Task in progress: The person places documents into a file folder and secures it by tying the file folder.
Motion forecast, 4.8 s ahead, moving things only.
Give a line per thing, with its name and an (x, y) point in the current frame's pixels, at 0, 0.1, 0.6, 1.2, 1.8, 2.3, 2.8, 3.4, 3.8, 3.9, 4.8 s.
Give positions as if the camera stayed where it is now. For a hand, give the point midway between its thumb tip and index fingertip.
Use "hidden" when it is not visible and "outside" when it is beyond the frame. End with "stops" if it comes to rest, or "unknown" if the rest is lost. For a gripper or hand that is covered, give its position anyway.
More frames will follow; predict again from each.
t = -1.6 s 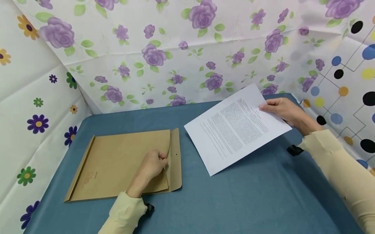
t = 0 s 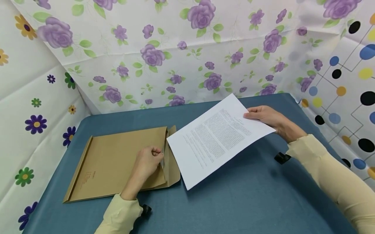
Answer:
white printed document: (217, 138) (215, 137) (210, 137) (202, 137) (196, 143) (190, 145) (184, 148) (177, 150) (173, 149) (172, 149) (170, 153)
right hand: (238, 115) (237, 115) (233, 117) (226, 121) (218, 129) (211, 135) (199, 140) (186, 142) (180, 142) (179, 142) (175, 150)

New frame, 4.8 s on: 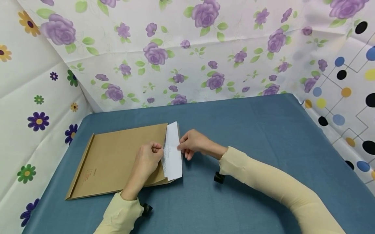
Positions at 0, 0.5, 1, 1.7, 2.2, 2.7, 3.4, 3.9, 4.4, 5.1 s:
brown string-tie file folder: (127, 159) (127, 159) (128, 159) (128, 159) (128, 159) (128, 157) (128, 160) (128, 161) (133, 160) (150, 158)
white printed document: (172, 152) (170, 154) (167, 154) (165, 157) (165, 155) (165, 155) (165, 155) hidden hidden hidden
left hand: (160, 149) (160, 149) (161, 149) (161, 149) (161, 149) (160, 147) (162, 148) (168, 153) (173, 156) (186, 139)
right hand: (177, 149) (173, 152) (169, 152) (165, 152) (178, 144) (177, 132) (172, 153) (179, 153) (182, 150) (192, 144)

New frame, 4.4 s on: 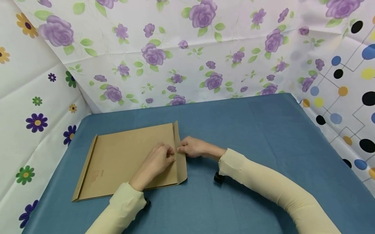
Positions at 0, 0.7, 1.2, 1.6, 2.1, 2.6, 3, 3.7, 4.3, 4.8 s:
brown string-tie file folder: (132, 160) (148, 158) (158, 154) (165, 148) (163, 152) stops
left hand: (172, 156) (185, 139) (193, 133) (198, 124) (198, 129) (195, 129) (194, 128) (195, 128) (190, 127) (193, 129)
right hand: (181, 150) (191, 143) (199, 136) (204, 127) (200, 134) (202, 140) (201, 143) stops

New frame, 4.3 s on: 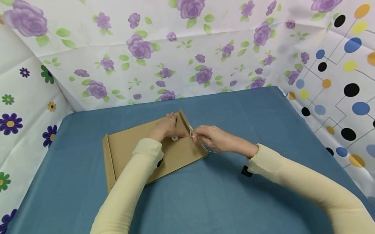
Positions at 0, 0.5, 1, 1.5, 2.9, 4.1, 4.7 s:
brown string-tie file folder: (151, 149) (152, 149) (152, 151) (151, 151) (153, 160) (191, 151) (193, 148)
left hand: (181, 123) (184, 125) (177, 122) (184, 127) (166, 116) (152, 115) (157, 117)
right hand: (195, 139) (194, 141) (191, 149) (192, 155) (200, 150) (197, 121) (197, 118)

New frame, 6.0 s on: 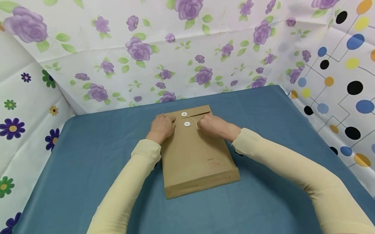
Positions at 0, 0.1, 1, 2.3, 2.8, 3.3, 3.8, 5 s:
right hand: (199, 127) (199, 129) (195, 132) (179, 132) (175, 118) (178, 116) (176, 114) (190, 112)

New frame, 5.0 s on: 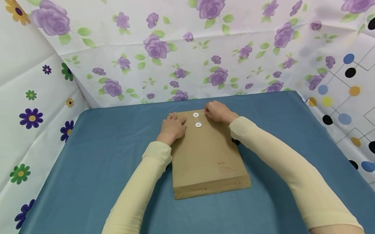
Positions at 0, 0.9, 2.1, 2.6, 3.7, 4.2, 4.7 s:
right hand: (203, 113) (204, 124) (199, 131) (197, 133) (190, 119) (195, 118) (201, 120)

